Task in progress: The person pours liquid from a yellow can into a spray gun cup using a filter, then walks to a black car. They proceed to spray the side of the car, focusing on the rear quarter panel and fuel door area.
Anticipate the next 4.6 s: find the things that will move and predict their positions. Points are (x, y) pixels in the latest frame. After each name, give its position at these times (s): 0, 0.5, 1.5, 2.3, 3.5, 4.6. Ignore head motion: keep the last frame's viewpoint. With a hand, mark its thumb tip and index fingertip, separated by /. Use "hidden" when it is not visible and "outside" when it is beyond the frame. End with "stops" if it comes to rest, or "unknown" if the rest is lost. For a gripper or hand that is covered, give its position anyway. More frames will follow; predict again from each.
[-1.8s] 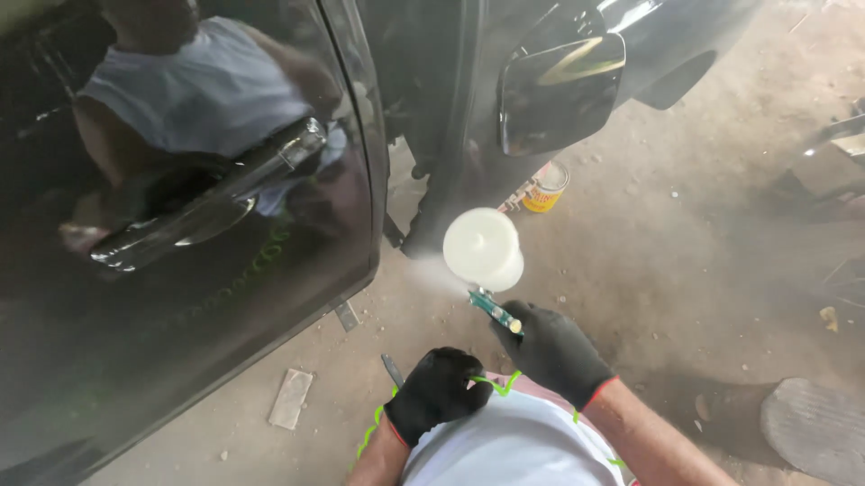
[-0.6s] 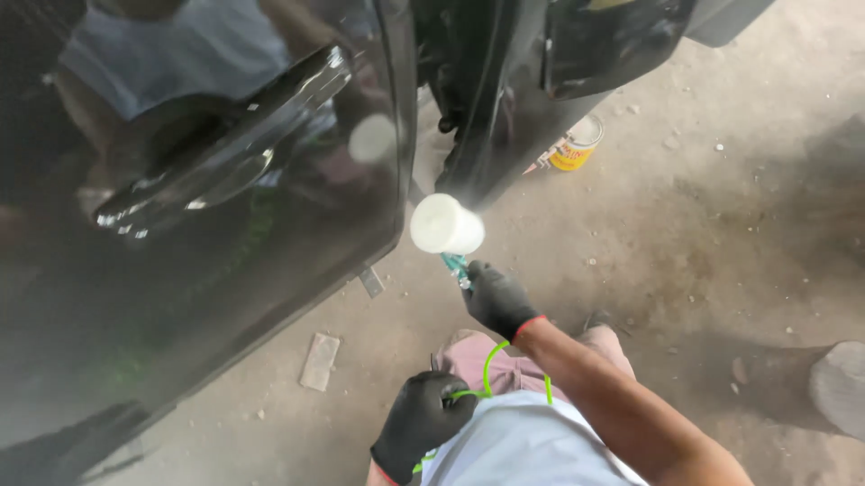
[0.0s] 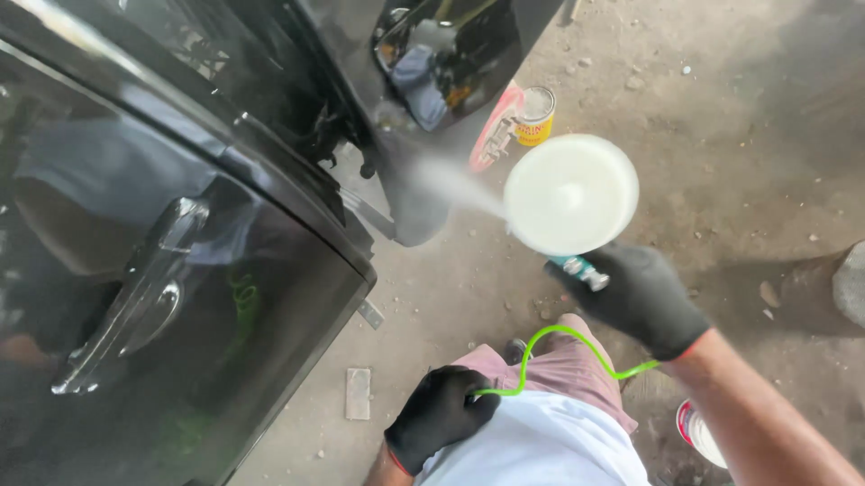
teal spray gun with white cup: (568, 223) (611, 215) (463, 324) (488, 276) (780, 84) outside
green air hose: (551, 329) (566, 304) (461, 404) (478, 357) (605, 232) (697, 64)
left hand: (492, 400)/(483, 398) (498, 370)/(490, 369) (410, 454)/(404, 452) (435, 387)/(428, 388) (540, 316)/(524, 316) (648, 160)/(637, 163)
right hand: (558, 279)/(558, 256) (593, 254)/(598, 230) (469, 355)/(473, 344) (480, 306)/(479, 293) (709, 137)/(730, 110) outside

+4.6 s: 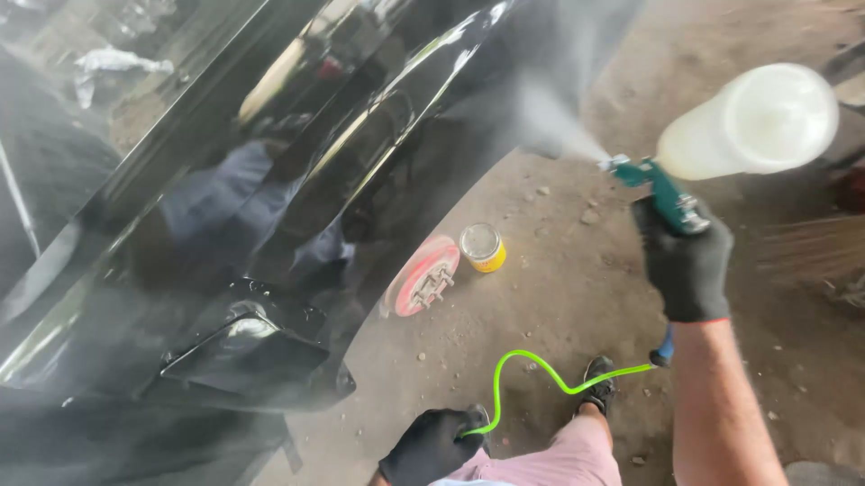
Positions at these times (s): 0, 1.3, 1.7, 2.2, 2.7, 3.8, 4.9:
teal spray gun with white cup: (696, 155) (402, 371) (515, 293) (668, 152) (709, 111) outside outside
green air hose: (520, 354) (469, 435) (487, 389) (545, 293) (582, 267) (700, 161) outside
left hand: (479, 437)/(475, 430) outside (454, 477)/(448, 481) unknown
right hand: (640, 207)/(652, 201) (422, 396)/(414, 383) (512, 330)/(507, 317) (630, 176)/(636, 182) (673, 151)/(673, 155) (774, 14)/(767, 23) outside

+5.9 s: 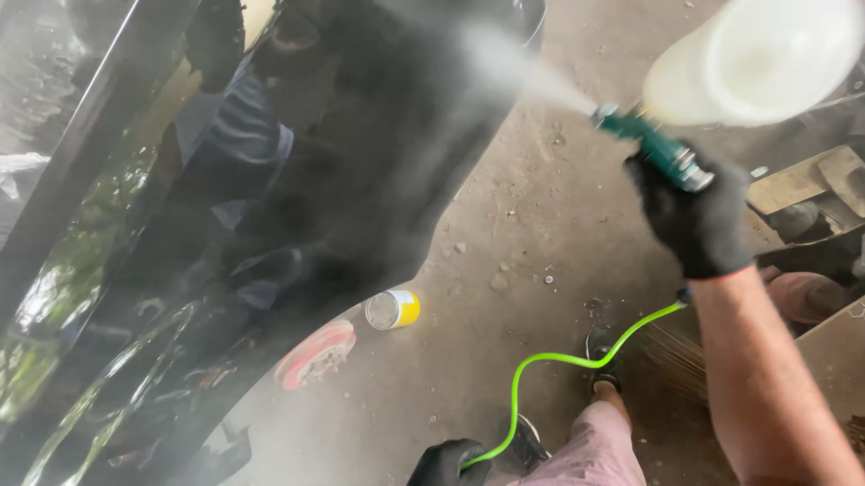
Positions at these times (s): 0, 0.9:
teal spray gun with white cup: (696, 101) (649, 126)
right hand: (628, 170)/(641, 157) (610, 181)/(615, 168)

